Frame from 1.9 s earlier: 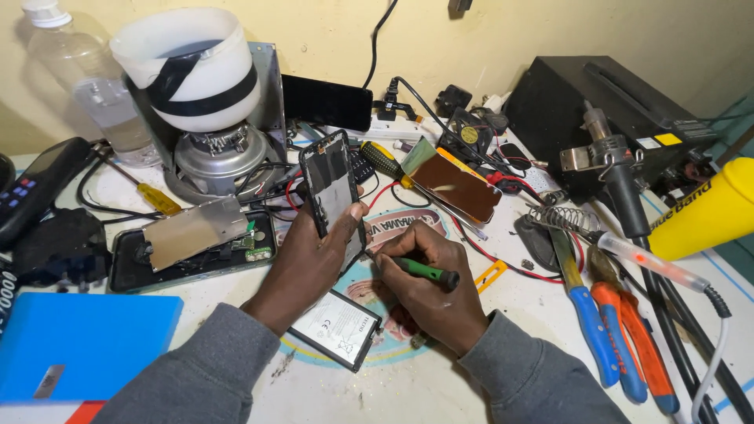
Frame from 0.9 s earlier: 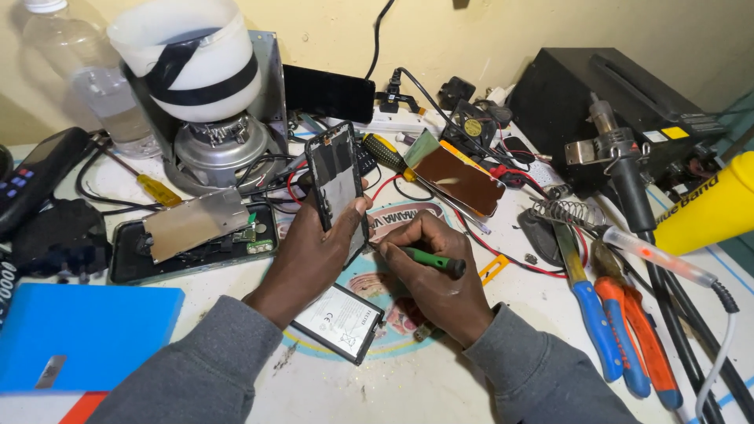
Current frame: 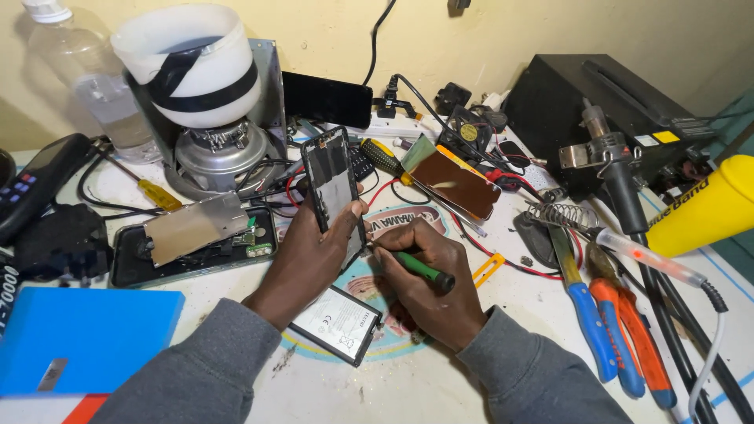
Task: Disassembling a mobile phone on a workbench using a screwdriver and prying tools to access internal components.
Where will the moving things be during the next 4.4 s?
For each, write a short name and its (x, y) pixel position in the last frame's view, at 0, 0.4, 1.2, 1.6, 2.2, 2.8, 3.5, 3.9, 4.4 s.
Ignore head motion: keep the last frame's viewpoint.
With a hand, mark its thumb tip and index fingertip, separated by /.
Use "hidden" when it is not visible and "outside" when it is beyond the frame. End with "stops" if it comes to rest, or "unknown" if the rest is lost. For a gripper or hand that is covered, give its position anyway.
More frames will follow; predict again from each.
opened smartphone frame with silver plate: (333, 196) (335, 197) (332, 193) (343, 200) (339, 203) (334, 205) (332, 203) (326, 204) (367, 204)
green-handled screwdriver: (412, 265) (414, 264) (427, 253) (434, 249) (419, 258) (417, 267) (429, 261) (458, 242) (477, 217)
left hand: (351, 209)/(354, 188) (356, 209)/(359, 187) (351, 198)/(372, 190) (370, 211)/(386, 209) (367, 206)/(381, 193) (351, 203)/(383, 213) (350, 197)/(378, 210) (341, 188)/(344, 197) (311, 172)/(315, 167)
right hand: (379, 252)/(383, 250) (384, 254)/(389, 254) (377, 241)/(376, 240) (384, 244)/(393, 255) (403, 255)/(407, 256) (383, 253)/(384, 265) (394, 242)/(403, 257) (413, 221)/(415, 240) (429, 197)/(429, 201)

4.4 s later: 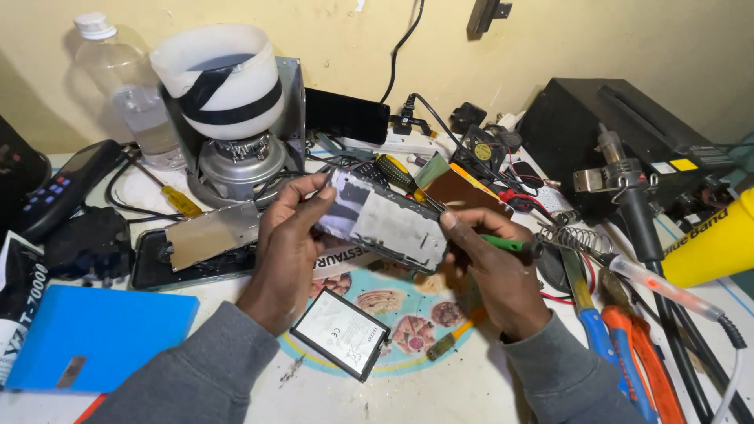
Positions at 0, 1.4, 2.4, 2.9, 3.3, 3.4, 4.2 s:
opened smartphone frame with silver plate: (382, 221) (410, 259) (406, 260) (396, 252) stops
green-handled screwdriver: (490, 239) (481, 252) (476, 254) (455, 261) (456, 261) (451, 263) (460, 265)
left hand: (329, 189)/(333, 183) (419, 270)/(419, 226) (415, 274)/(417, 232) (406, 266)/(409, 234) (408, 269)/(413, 234) (401, 264)/(401, 227) (408, 266)/(409, 227)
right hand: (443, 217)/(443, 221) (436, 224)/(433, 250) (429, 235)/(427, 248) (419, 259)/(411, 235) (418, 250)/(417, 246) (411, 262)/(407, 233) (416, 262)/(411, 237)

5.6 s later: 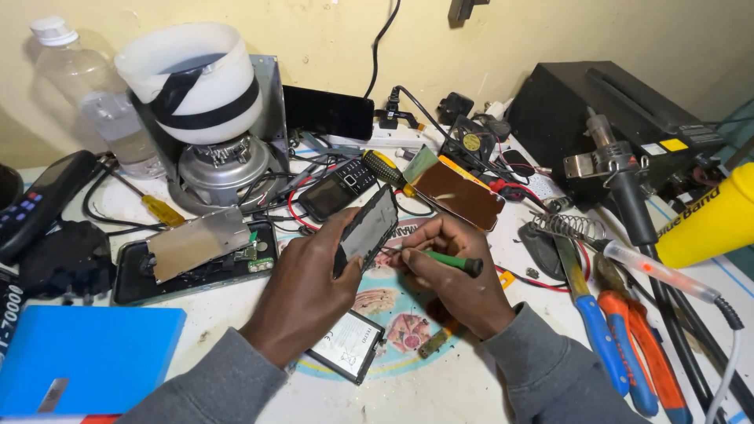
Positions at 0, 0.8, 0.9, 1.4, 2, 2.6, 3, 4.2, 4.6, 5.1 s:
opened smartphone frame with silver plate: (366, 236) (365, 236) (364, 233) (363, 238) (367, 227) (391, 260) (384, 263) (390, 258) (373, 251) (389, 265)
green-handled screwdriver: (438, 258) (435, 265) (428, 275) (437, 256) (488, 233) (462, 248) (461, 256) (469, 240) (450, 264) (459, 253)
left hand: (359, 264)/(356, 203) (359, 254)/(353, 203) (357, 252)/(355, 200) (349, 245)/(358, 209) (368, 241)/(354, 221) (411, 290)/(378, 243) (402, 289)/(373, 239) (407, 283)/(374, 213) (389, 275)/(367, 228) (402, 294)/(381, 241)
right hand: (406, 251)/(409, 248) (403, 255)/(404, 259) (396, 269)/(401, 275) (401, 243)/(401, 247) (454, 204)/(434, 243) (411, 227)/(399, 251) (413, 244)/(417, 263) (416, 221)/(429, 267) (402, 255)/(398, 250) (408, 236)/(408, 251)

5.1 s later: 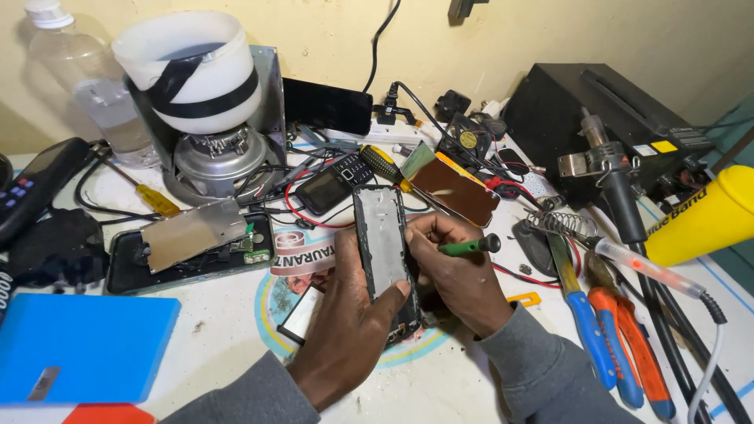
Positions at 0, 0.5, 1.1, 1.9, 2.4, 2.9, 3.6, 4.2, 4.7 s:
green-handled screwdriver: (456, 249) (444, 261) (470, 239) (442, 260) (439, 265) (427, 260) (468, 230) (481, 230) (465, 229)
left hand: (398, 288)/(379, 235) (385, 267)/(355, 218) (392, 264)/(369, 210) (387, 276)/(381, 238) (387, 271)/(381, 239) (389, 276)/(391, 238) (389, 263)/(375, 207) (393, 270)/(386, 212) (394, 277)/(404, 224)
right hand: (406, 230)/(405, 246) (394, 257)/(384, 233) (431, 218)/(423, 219) (406, 255)/(407, 267) (400, 249)/(398, 255) (410, 249)/(417, 258) (429, 212)/(412, 202) (437, 221)/(434, 213) (419, 206)/(417, 225)

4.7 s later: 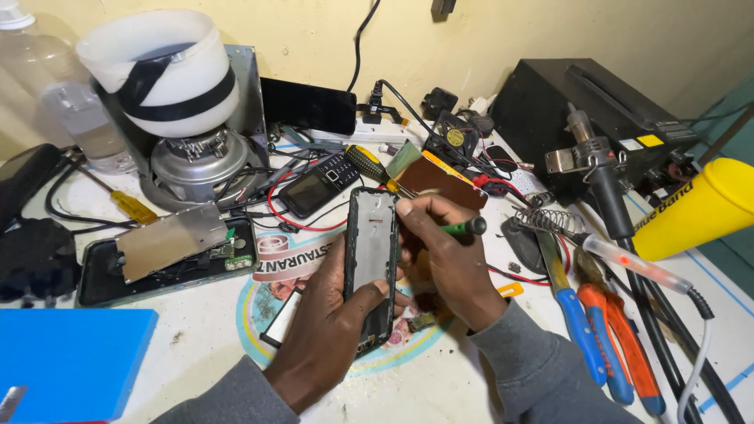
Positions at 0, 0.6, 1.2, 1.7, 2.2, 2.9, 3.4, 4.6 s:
green-handled screwdriver: (449, 230) (443, 229) (445, 237) (436, 250) (421, 265) (450, 236) (458, 239) (440, 253)
left hand: (377, 282)/(387, 226) (379, 284)/(399, 245) (379, 283)/(395, 246) (366, 276)/(378, 231) (369, 295)/(369, 231) (377, 298)/(393, 239) (381, 290)/(382, 237) (376, 298)/(392, 243)
right hand: (401, 208)/(401, 227) (399, 203)/(399, 240) (399, 211)/(396, 238) (392, 248)/(379, 224) (383, 254)/(382, 251) (418, 222)/(425, 244) (416, 222)/(408, 228) (385, 247)/(388, 250)

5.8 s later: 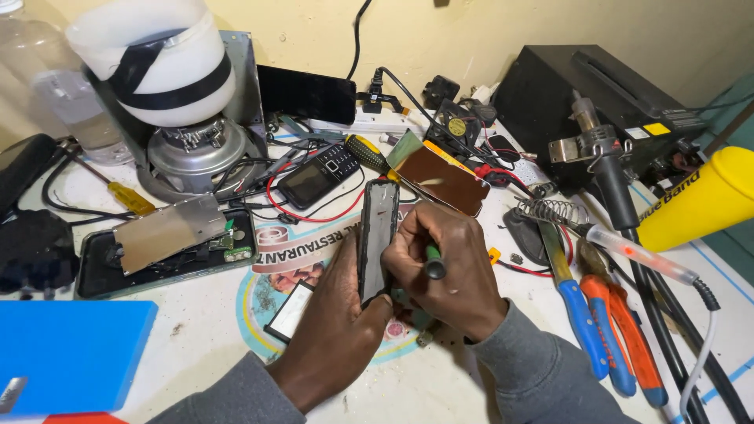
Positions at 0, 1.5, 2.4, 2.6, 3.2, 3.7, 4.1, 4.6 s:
opened smartphone frame with silver plate: (377, 251) (338, 244) (333, 270) (328, 276) (326, 268) (337, 257) (345, 255) (348, 261)
green-handled screwdriver: (432, 253) (448, 232) (417, 260) (414, 267) (407, 277) (416, 304) (427, 298) (428, 289)
left hand: (382, 300)/(386, 217) (341, 220)/(330, 180) (338, 202)/(302, 198) (340, 211)/(300, 201) (320, 210)/(321, 196) (330, 206)/(340, 211) (332, 213)/(339, 204) (329, 218)/(331, 219)
right hand: (396, 252)/(410, 261) (393, 216)/(396, 229) (358, 255)/(357, 254) (355, 266)/(359, 267) (351, 259)/(350, 256) (365, 264)/(370, 246) (378, 249)/(377, 243) (376, 252)/(376, 253)

